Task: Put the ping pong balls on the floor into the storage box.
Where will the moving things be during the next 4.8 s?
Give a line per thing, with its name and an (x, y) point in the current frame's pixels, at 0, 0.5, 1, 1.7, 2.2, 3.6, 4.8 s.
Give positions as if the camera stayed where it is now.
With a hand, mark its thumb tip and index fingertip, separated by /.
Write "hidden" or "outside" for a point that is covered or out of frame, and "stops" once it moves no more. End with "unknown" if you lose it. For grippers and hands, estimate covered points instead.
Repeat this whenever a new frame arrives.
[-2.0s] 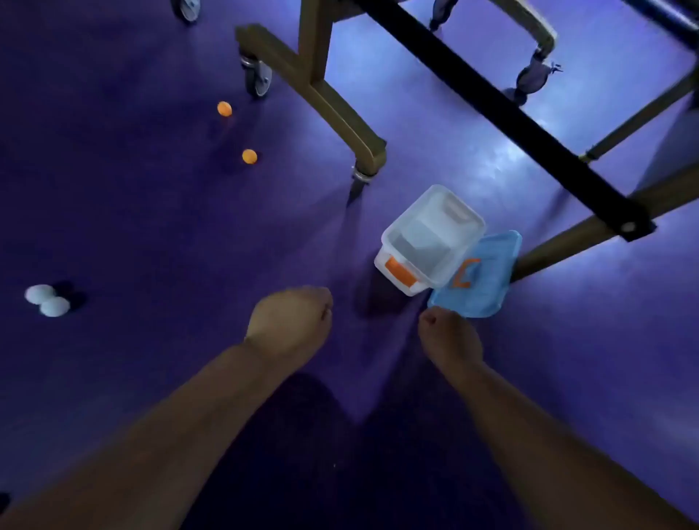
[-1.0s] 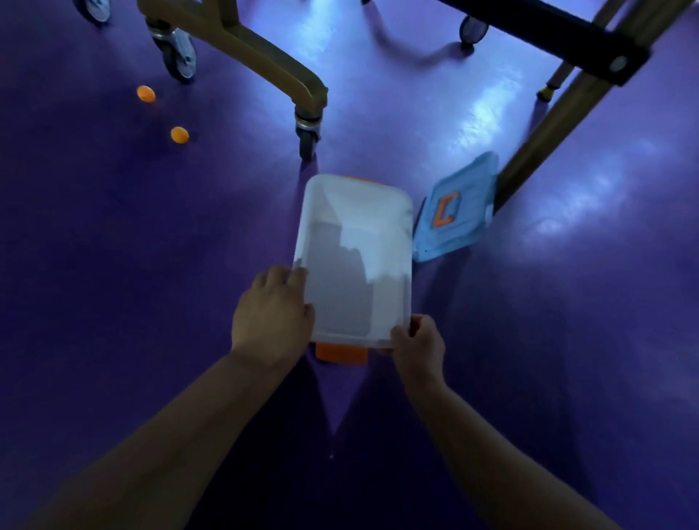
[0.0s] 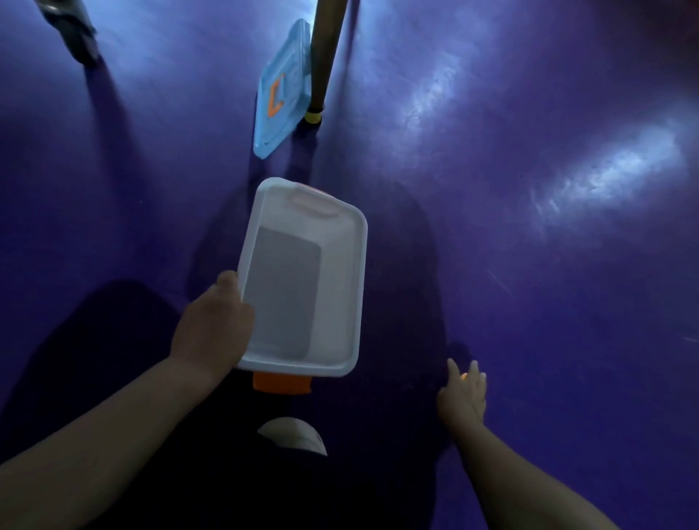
white storage box with orange latches: (301, 280) (298, 265) (200, 256) outside outside outside outside
orange ping pong ball: (465, 377) (386, 291) (175, 317) outside outside hidden hidden
left hand: (239, 298)/(237, 293) (236, 280)/(231, 274) (129, 293)/(124, 289) outside outside outside unknown
right hand: (450, 391)/(453, 359) (373, 283)/(380, 285) (257, 275)/(270, 255) (37, 308)/(40, 301) outside/(2, 324) outside outside

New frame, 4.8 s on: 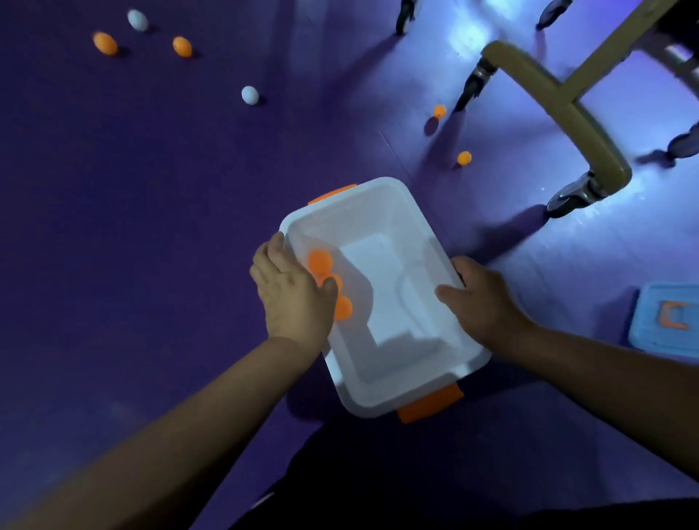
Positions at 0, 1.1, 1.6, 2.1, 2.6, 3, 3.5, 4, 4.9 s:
white storage box with orange latches: (384, 297) (193, 224) (198, 227) (219, 210) (245, 173) (342, 136) (380, 128) (378, 137) (387, 121)
white ping pong ball: hidden (317, 236) (286, 184) (249, 182) (248, 207) (340, 179) (376, 161) (378, 152) hidden
white ping pong ball: hidden (327, 255) (279, 258) (208, 262) (258, 240) (346, 195) (382, 175) (380, 170) hidden
orange ping pong ball: (464, 158) (464, 158) (464, 158) (464, 158) (464, 158) (464, 158) (459, 160) (436, 142) hidden
left hand: (324, 282)/(279, 237) (123, 234)/(106, 208) (130, 236)/(112, 211) (153, 215)/(137, 192) (193, 168)/(185, 143) (304, 124)/(294, 108) (349, 117)/(337, 103) (345, 129)/(335, 117) (355, 111)/(353, 99)
right hand: (436, 285)/(440, 285) (312, 258)/(293, 227) (266, 183)/(269, 169) (227, 141)/(217, 154) (290, 101)/(281, 117) (404, 124)/(397, 131) (463, 158)/(460, 148) (430, 134)/(434, 127) (430, 108)/(431, 96)

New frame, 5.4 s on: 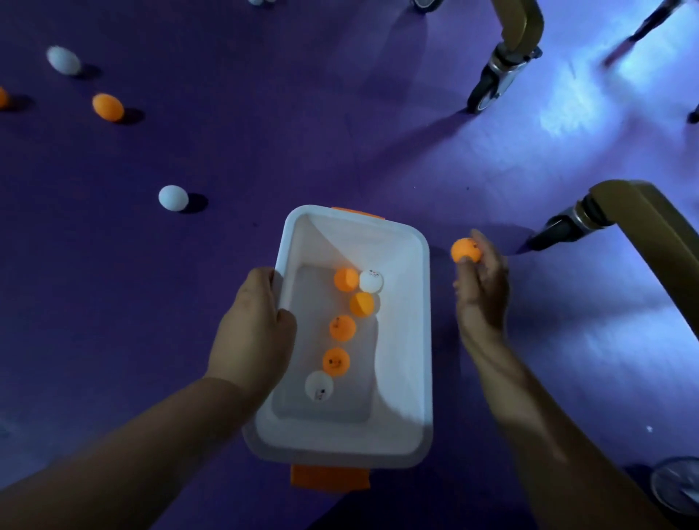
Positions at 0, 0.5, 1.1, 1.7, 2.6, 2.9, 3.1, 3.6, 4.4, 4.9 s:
white storage box with orange latches: (345, 339) (285, 349) outside outside outside outside outside outside outside outside
orange ping pong ball: (108, 107) (108, 107) (108, 107) (108, 107) (108, 107) (105, 101) (115, 118) outside hidden hidden
left hand: (281, 305)/(284, 286) (198, 316)/(197, 313) outside outside outside outside outside outside outside outside
right hand: (465, 255)/(470, 232) (383, 290)/(367, 254) (56, 149)/(30, 108) (159, 197)/(137, 180) (33, 82)/(40, 67) (68, 113)/(59, 87) (82, 116)/(69, 93) outside outside outside

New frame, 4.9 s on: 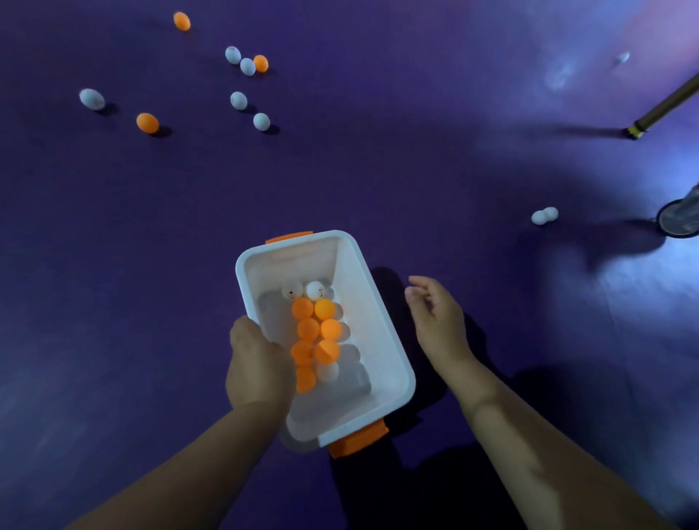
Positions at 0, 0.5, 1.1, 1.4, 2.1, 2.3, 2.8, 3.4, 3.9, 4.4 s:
white storage box with orange latches: (324, 340) (328, 340) (323, 337) (318, 337) (397, 202) (431, 180) (480, 167) (485, 183) (486, 182) (488, 175)
white ping pong ball: (427, 287) (425, 287) (322, 334) (309, 313) hidden hidden hidden hidden hidden hidden
white ping pong ball: (540, 217) (540, 217) (540, 217) (540, 217) (540, 217) (540, 217) (536, 217) (540, 231) (514, 203) (482, 170)
white ping pong ball: (550, 213) (550, 213) (550, 213) (550, 213) (550, 213) (550, 213) (550, 213) (550, 213) (550, 208) (471, 157)
left hand: (265, 341)/(265, 336) (264, 342)/(266, 337) (260, 343)/(261, 337) (261, 328)/(259, 339) (346, 197)/(343, 195) (390, 178)/(387, 174) (449, 162)/(449, 159) (458, 176)/(456, 175) (458, 177)/(457, 176) (455, 169)/(457, 168)
right hand: (410, 288)/(409, 277) (419, 309)/(411, 281) (381, 286)/(374, 279) (388, 281)/(383, 287) (454, 171)/(444, 176) (496, 179)/(488, 184) (544, 207)/(546, 201) (547, 222)/(558, 221) (549, 199)/(554, 201) (530, 117)/(522, 118)

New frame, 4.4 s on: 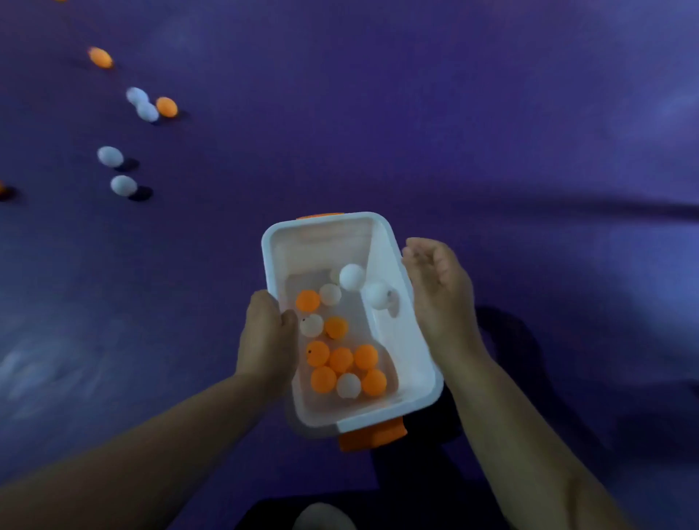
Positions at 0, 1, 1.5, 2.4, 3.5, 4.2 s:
white storage box with orange latches: (349, 325) (228, 172) (192, 137) (197, 135) (196, 133) (64, 110)
white ping pong ball: (123, 186) (123, 186) (123, 186) (108, 96) hidden hidden
white ping pong ball: (110, 156) (110, 156) (110, 156) (110, 156) (143, 124) hidden
left hand: (283, 311)/(284, 310) (169, 148)/(165, 155) (143, 116)/(136, 124) (92, 75)/(105, 70) (119, 98)/(125, 83) outside
right hand: (411, 247)/(405, 241) (280, 167)/(282, 178) (235, 132)/(238, 143) (226, 128)/(230, 137) (221, 125)/(226, 135) (96, 95)/(95, 103)

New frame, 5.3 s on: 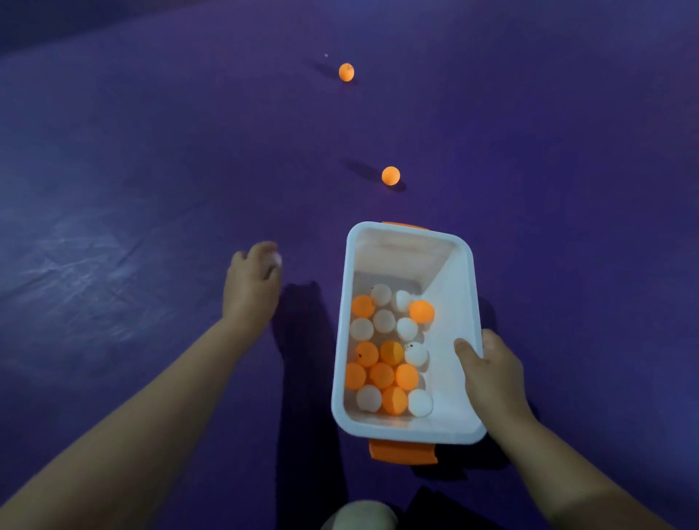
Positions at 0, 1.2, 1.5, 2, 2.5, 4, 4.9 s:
white storage box with orange latches: (410, 335) (339, 260) (340, 265) (342, 266) (342, 266) (338, 261) (458, 68)
orange ping pong ball: (460, 271) (460, 271) (459, 270) (458, 270) (400, 234) (363, 313) hidden
white ping pong ball: (440, 272) (440, 272) (440, 272) (438, 265) (403, 196) hidden hidden
left hand: (274, 258)/(272, 244) (275, 224)/(280, 223) (270, 224)/(275, 218) (273, 223)/(277, 216) (272, 222)/(274, 212) (279, 212)/(283, 203) (377, 22)/(381, 24)
right hand: (460, 337)/(458, 348) (469, 276)/(459, 275) (459, 274)/(455, 249) (431, 253)/(449, 253) (397, 184)/(396, 187) (376, 178)/(389, 176) (496, 48)/(486, 50)

